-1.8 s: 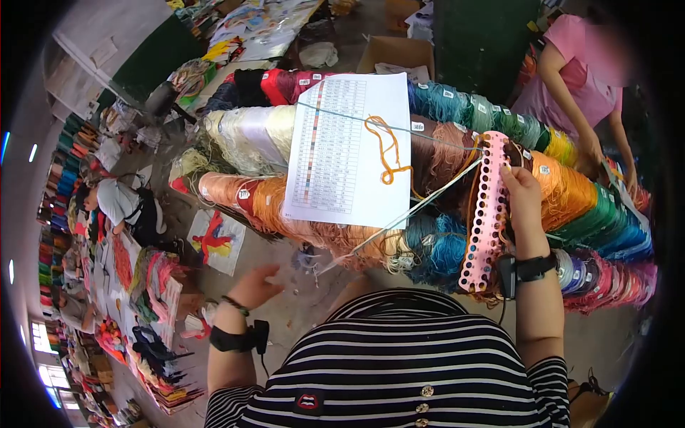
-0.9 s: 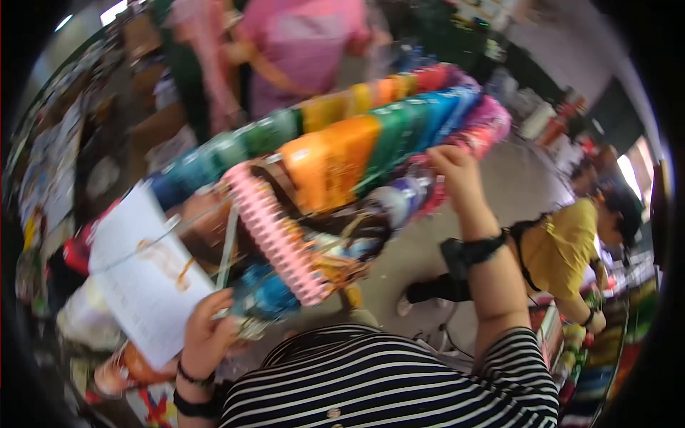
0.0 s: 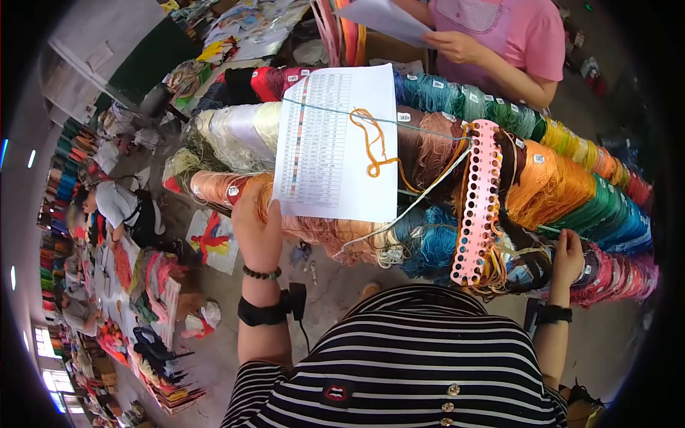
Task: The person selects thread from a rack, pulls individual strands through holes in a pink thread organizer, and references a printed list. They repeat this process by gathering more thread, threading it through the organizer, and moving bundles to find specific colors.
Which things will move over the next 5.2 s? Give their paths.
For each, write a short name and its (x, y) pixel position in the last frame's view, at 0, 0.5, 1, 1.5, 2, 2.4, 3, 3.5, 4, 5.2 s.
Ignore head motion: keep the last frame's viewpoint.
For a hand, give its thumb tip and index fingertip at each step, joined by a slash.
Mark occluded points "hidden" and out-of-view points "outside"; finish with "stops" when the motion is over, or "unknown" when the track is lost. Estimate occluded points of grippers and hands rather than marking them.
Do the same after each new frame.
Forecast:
printed paper list: (337, 144) (345, 143) (348, 145) (348, 150) (351, 148) (343, 143) (303, 149) (298, 155) (293, 161) hidden
left hand: (275, 204)/(263, 185) (298, 196)/(279, 169) (300, 196)/(285, 163) (303, 199)/(297, 168) (308, 199)/(297, 175) (308, 193)/(297, 167) (287, 194)/(275, 182) (288, 201)/(278, 190) (285, 204)/(276, 194) unknown
right hand: (565, 231)/(565, 234) (565, 232)/(566, 235) (564, 233)/(565, 235) (564, 232)/(565, 234) (565, 233)/(565, 235) (607, 235)/(606, 233) (643, 192)/(641, 192) (601, 153)/(600, 152) (593, 150)/(593, 148) unknown

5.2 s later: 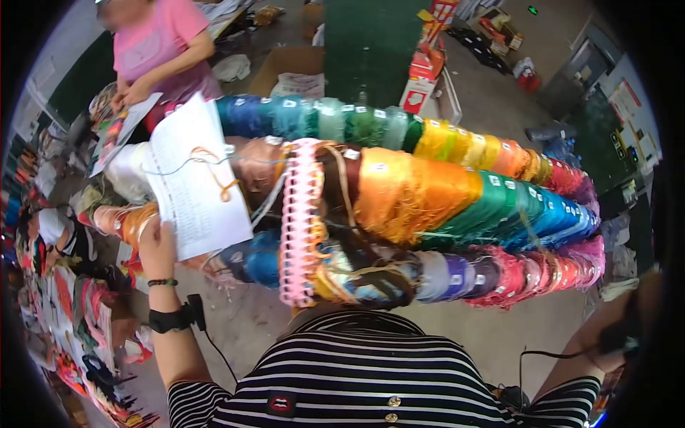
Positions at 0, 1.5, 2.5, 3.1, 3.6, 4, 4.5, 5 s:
pink thread organizer: (300, 221) (305, 222) (305, 223) (310, 225) (366, 210) (355, 217) (359, 215) (352, 217)
yellow thread strand: hidden (293, 175) (291, 173) (326, 184) (150, 230) (162, 255) stops

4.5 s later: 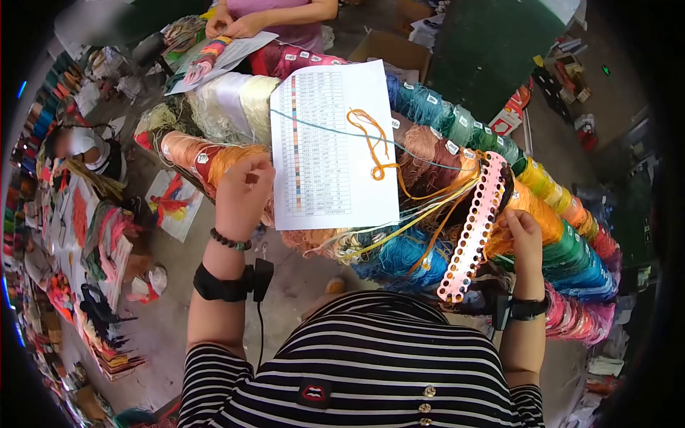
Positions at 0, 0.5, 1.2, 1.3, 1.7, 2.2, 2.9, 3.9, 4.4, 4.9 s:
pink thread organizer: (476, 227) (474, 228) hidden (644, 275) (515, 246) (531, 260) (533, 223) stops
printed paper list: (334, 147) (339, 149) (560, 196) (565, 217) (502, 226) (495, 200) stops
left hand: (270, 172)/(268, 160) (294, 143)/(286, 129) (549, 171)/(547, 144) (544, 195)/(545, 174) (476, 210)/(469, 193) (283, 240)/(279, 231) (257, 217)/(254, 210) (297, 234)/(299, 230) (308, 236)/(302, 232) (314, 202)/(311, 196)
right hand: (510, 212)/(505, 217) (489, 230)/(486, 226) unknown

